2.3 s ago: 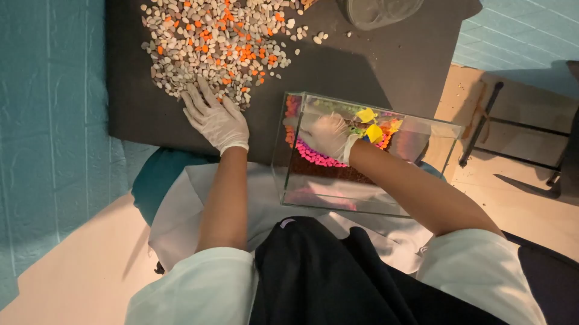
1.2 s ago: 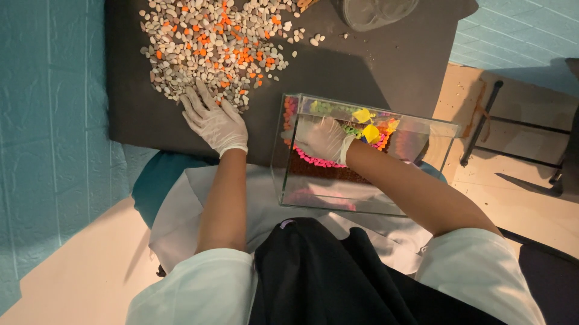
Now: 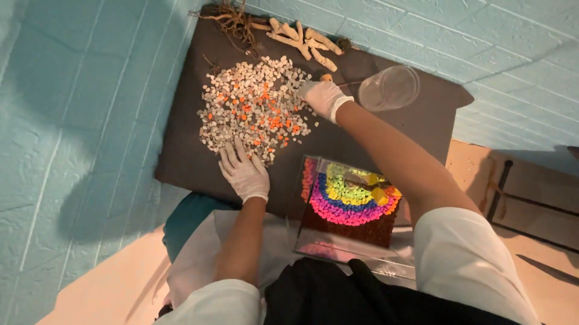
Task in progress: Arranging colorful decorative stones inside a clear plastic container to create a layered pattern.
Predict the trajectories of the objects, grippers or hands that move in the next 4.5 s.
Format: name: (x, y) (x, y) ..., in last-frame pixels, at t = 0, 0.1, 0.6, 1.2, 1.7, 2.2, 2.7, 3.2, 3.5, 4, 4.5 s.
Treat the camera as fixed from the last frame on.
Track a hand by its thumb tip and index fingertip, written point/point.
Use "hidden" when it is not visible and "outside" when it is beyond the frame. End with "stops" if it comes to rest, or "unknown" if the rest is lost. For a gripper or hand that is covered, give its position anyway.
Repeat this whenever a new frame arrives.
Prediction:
small orange pebble: hidden hidden (302, 103) (391, 184) (390, 234) (391, 222) (401, 227) (399, 234) hidden hidden hidden
left hand: (255, 158)/(236, 139) (255, 156)/(236, 139) (255, 160)/(236, 143) (254, 153)/(224, 142) (335, 236)/(344, 238) (324, 224)/(347, 223) (379, 238)/(388, 232) (396, 240)/(401, 232) (362, 238)/(365, 235) (368, 239)/(368, 235) (368, 240)/(371, 236)
right hand: (309, 97)/(313, 99) (305, 100)/(313, 100) (304, 108)/(310, 106) (384, 191)/(387, 179) (389, 234)/(394, 230) (390, 223)/(397, 220) (400, 232)/(403, 223) (399, 240)/(402, 230) (387, 217)/(382, 214) (392, 206)/(391, 206) (393, 220)/(398, 216)

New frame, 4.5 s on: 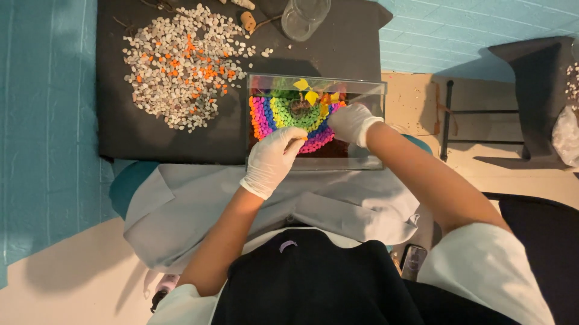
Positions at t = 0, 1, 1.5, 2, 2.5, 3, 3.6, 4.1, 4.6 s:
left hand: (303, 140)/(304, 134) (305, 135)/(301, 135) (306, 135)/(302, 137) (306, 135)/(302, 139) (306, 137)/(302, 137) (293, 138)/(288, 131) (133, 76)/(139, 71) (135, 58)/(139, 67) (258, 119)/(250, 112)
right hand: (338, 137)/(343, 133) (339, 137)/(339, 130) (339, 132)/(342, 128) (340, 133)/(340, 126) (339, 130)/(339, 123) (312, 146)/(321, 143) (299, 140)/(308, 141) (305, 139)/(312, 138) (308, 132)/(307, 128)

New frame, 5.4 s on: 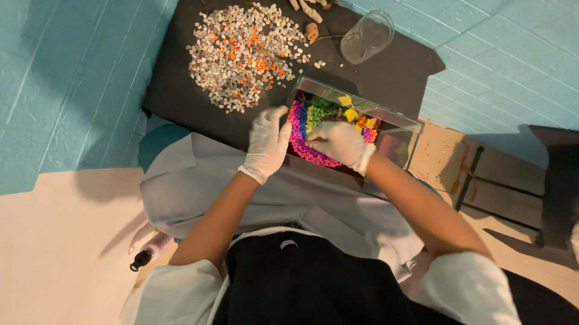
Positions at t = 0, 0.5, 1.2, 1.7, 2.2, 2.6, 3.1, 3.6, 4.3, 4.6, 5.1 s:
small orange pebble: hidden hidden hidden hidden hidden hidden hidden hidden (309, 107) (314, 117) (308, 135)
left hand: (289, 126)/(285, 109) (288, 125)/(285, 109) (289, 123)/(287, 107) (289, 122)/(287, 104) (258, 61)/(261, 56) (250, 66)/(254, 56) (252, 68)/(252, 61) (262, 57)/(259, 56) (307, 108)/(306, 101) (313, 118)/(308, 108) (267, 96)/(272, 97)
right hand: (310, 144)/(306, 139) (291, 145)/(296, 141) (293, 147)/(295, 141) (305, 157)/(306, 155) (320, 160)/(325, 159) (320, 157)/(325, 158) (320, 157)/(327, 160) (321, 158)/(327, 160) (310, 116)/(312, 106) (314, 119)/(316, 112) (311, 136)/(305, 131)

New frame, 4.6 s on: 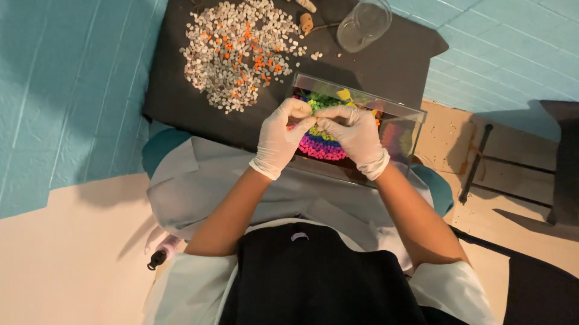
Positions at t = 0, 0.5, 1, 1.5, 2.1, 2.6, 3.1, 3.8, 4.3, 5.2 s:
small orange pebble: (315, 117) (310, 134) hidden hidden hidden hidden hidden hidden hidden hidden
left hand: (314, 119)/(308, 110) (266, 100)/(271, 100) (242, 92)/(220, 80) (241, 88)/(219, 76) stops
right hand: (315, 120)/(317, 112) (313, 135)/(307, 130) (298, 134)/(299, 128) (295, 130)/(295, 126) (294, 130)/(293, 124) (296, 133)/(298, 128) (293, 138)/(292, 135) (294, 136)/(292, 130) (310, 149)/(312, 151) (302, 141)/(305, 143)

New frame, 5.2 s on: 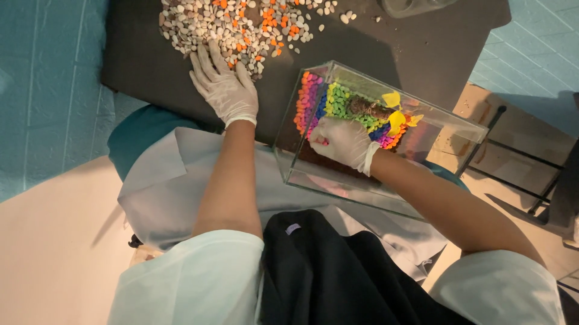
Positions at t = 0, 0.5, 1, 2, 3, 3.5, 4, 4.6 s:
right hand: (314, 143)/(317, 145) (311, 139)/(315, 144) (308, 138)/(313, 140) (306, 140)/(317, 137) (306, 136)/(297, 120) (306, 136)/(301, 129) (308, 130)/(299, 112) (307, 132)/(295, 115)

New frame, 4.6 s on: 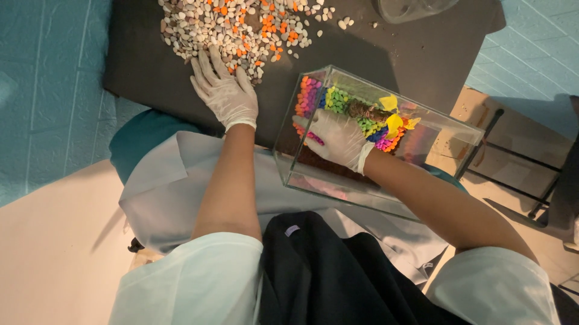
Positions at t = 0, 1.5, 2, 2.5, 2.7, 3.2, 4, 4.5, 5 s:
right hand: (306, 135)/(295, 118) (306, 133)/(300, 113) (307, 136)/(293, 116) (307, 135)/(293, 114) (308, 132)/(294, 113) (309, 130)/(292, 119) (296, 118)/(299, 111) stops

